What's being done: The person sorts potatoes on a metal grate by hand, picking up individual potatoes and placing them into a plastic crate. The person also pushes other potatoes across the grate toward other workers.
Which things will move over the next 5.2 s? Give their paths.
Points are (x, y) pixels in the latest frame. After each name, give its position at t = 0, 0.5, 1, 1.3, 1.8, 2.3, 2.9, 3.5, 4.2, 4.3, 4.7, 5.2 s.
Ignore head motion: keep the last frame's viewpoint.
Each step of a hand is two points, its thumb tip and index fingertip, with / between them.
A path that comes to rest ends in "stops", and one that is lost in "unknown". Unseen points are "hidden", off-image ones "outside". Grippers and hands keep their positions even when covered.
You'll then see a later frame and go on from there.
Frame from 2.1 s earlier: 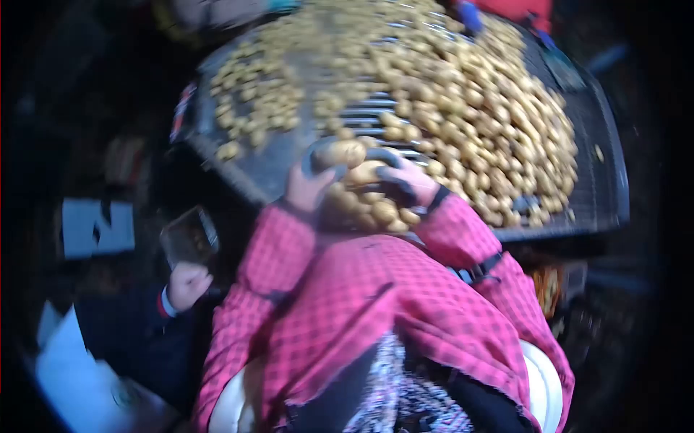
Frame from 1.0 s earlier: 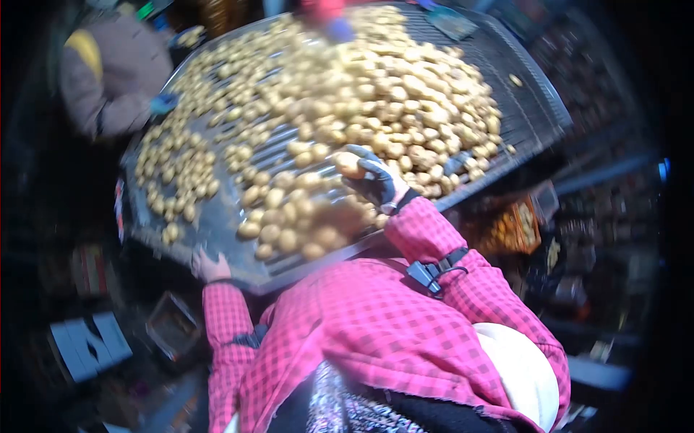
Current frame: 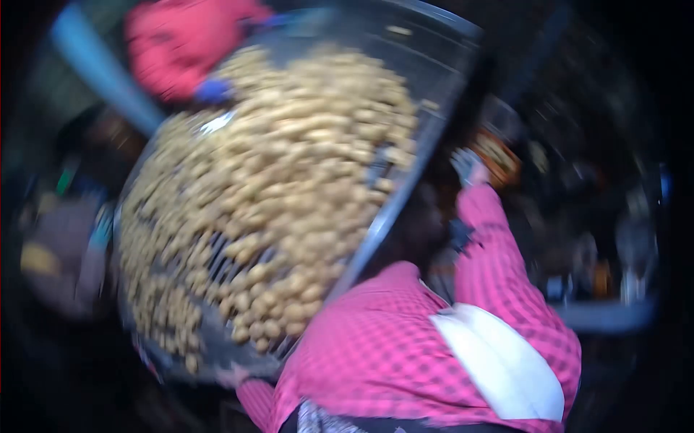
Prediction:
oval yellow potato: hidden hidden hidden hidden hidden hidden hidden (254, 312) (246, 308) (234, 307) (289, 275) (320, 252)
oval tan potato: hidden hidden hidden hidden hidden hidden hidden hidden (302, 249) (309, 244) (313, 274) (343, 262)
left hand: (232, 364)/(213, 363) (248, 368)/(229, 380) (232, 376)/(237, 380) (239, 379)/(236, 382) (242, 372)/(233, 384) (241, 363)/(225, 377) (270, 318)/(249, 310) (256, 322)/(234, 311) (251, 305)/(238, 301) (223, 310)/(234, 301) (290, 294)/(280, 276) (269, 278)/(260, 260)
right hand: (471, 151)/(465, 148) (294, 145)/(287, 140) (279, 203)/(263, 191) (276, 205)/(260, 194) (272, 219)/(258, 205) (281, 244)/(256, 235) (266, 273)/(256, 269) (258, 255)/(256, 247) (283, 250)/(284, 247) (292, 242)/(290, 243) (296, 274)/(287, 273) (326, 249)/(319, 253)

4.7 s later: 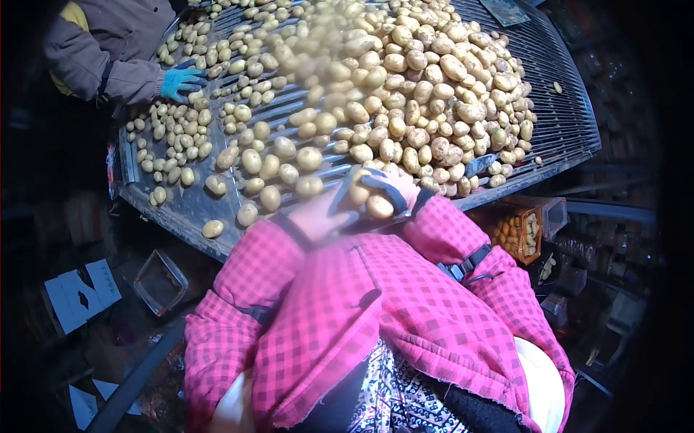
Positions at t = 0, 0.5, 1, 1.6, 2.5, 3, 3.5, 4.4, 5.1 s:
oval yellow potato: (359, 188) (407, 193) (421, 187) (435, 202) (483, 238) (504, 248) hidden hidden hidden
oval tan potato: (380, 206) (417, 219) (426, 213) (434, 229) (474, 257) (510, 251) hidden hidden hidden
round pale potato: hidden hidden hidden (384, 152) (485, 221) (509, 241) hidden hidden hidden
left hand: (345, 207)/(348, 181) (320, 170)/(327, 147) (323, 170)/(328, 141) (375, 141)/(390, 144) (404, 198)/(420, 170) (354, 159)/(345, 127) (360, 151)/(360, 119) (352, 160)/(339, 125) (276, 221)/(256, 177)
right hand: (365, 192)/(353, 183) (416, 196)/(398, 191) (432, 187)/(408, 178) (445, 208)/(428, 185) (500, 247)/(486, 228) (517, 257)/(511, 248) (556, 259)/(549, 254) (462, 193)/(459, 184) (411, 211)/(429, 174)

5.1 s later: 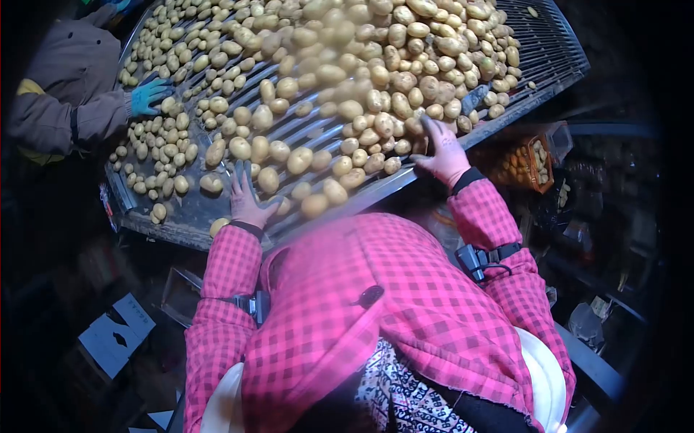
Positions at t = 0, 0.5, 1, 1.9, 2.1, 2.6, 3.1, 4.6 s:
handful of round potatoes: hidden hidden hidden (379, 149) (376, 156) (376, 184) (407, 205) hidden
oblong tan potato: hidden hidden hidden hidden hidden hidden (253, 117) (434, 218)
left hand: (281, 202)/(248, 163) (270, 138)/(260, 110) (277, 125)/(268, 102) (325, 108)/(307, 84) (324, 153)/(315, 120) (240, 144)/(245, 114) (253, 127)/(253, 98) (436, 210)/(440, 206)
right hand: (417, 157)/(425, 115) (352, 125)/(347, 107) (313, 150)/(304, 139) (384, 127)/(352, 129) (391, 138)/(368, 133) (396, 162)/(373, 173) (418, 208)/(401, 183) (476, 256)/(454, 231)

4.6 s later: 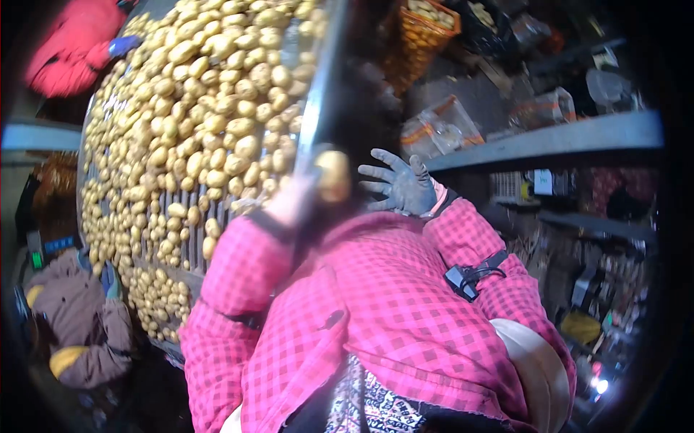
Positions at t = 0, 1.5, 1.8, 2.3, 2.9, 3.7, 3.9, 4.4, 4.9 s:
oblong tan potato: (332, 175) (280, 218) (263, 237) (273, 246) (264, 235) (280, 234) (278, 239) (291, 233) (318, 223)
large yellow potato: hidden hidden (238, 236) (257, 248) (241, 224) (263, 215) (260, 222) (270, 218) (294, 207)
oval pale potato: hidden hidden hidden hidden hidden (259, 233) (257, 240) (269, 235) (289, 228)
left hand: (318, 172)/(332, 159) (241, 264)/(230, 246) (245, 266)/(218, 236) (245, 279)/(213, 260) (237, 255)/(222, 242) (186, 278)/(180, 267) (220, 304)/(203, 289) (240, 251)/(220, 239) (254, 231)/(238, 209)
right hand: (413, 158)/(376, 158) (258, 210)/(258, 215) (256, 238)/(235, 226) (262, 238)/(250, 245) (240, 224)/(234, 229) (258, 196)/(246, 212) (259, 201)/(261, 222) (265, 200)/(257, 221) (291, 195)/(264, 204)

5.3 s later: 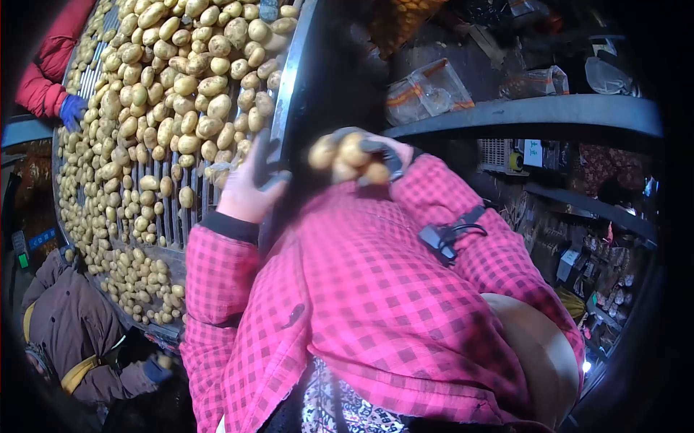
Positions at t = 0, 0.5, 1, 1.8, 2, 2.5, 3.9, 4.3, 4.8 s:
round yellow potato: hidden hidden hidden (204, 324) (236, 333) hidden hidden hidden hidden
left hand: (282, 179)/(267, 132) (197, 228)/(189, 212) (248, 240)/(234, 219) (194, 334)/(195, 321) (231, 349)/(227, 338) (241, 356)/(243, 355) (203, 313)/(205, 323) (209, 316)/(210, 324) (214, 313)/(213, 318)
right hand: (366, 153)/(344, 151) (432, 195)/(431, 186) (256, 199)/(251, 189) (240, 217)/(231, 208) (245, 204)/(233, 199) (230, 195)/(224, 192) unknown

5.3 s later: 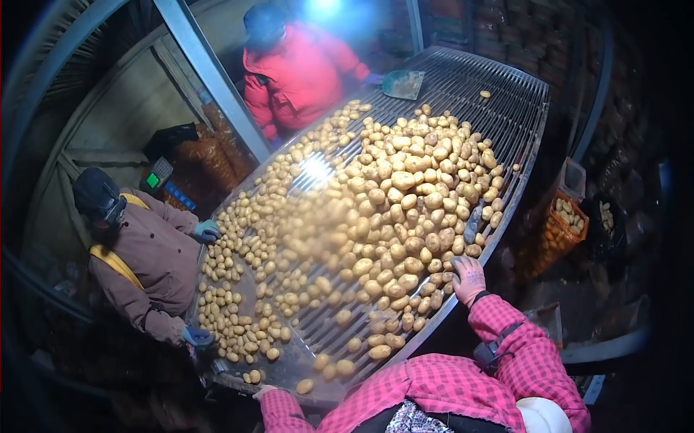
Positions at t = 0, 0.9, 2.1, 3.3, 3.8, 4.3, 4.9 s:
handful of oval potatoes: hidden hidden hidden (375, 347) (382, 352) (391, 350) (493, 375)
left hand: (262, 387)/(257, 395) (268, 383)/(260, 393) (330, 370)/(330, 356) (323, 368)/(324, 350) (335, 363)/(331, 348) (330, 347)/(328, 331) (417, 337)/(421, 323)
right hand: (453, 278)/(455, 263) (415, 311)/(417, 290) (373, 359)/(371, 356) (369, 343)/(360, 341) (385, 327)/(365, 336) (397, 333)/(380, 340) (501, 368)/(496, 370)

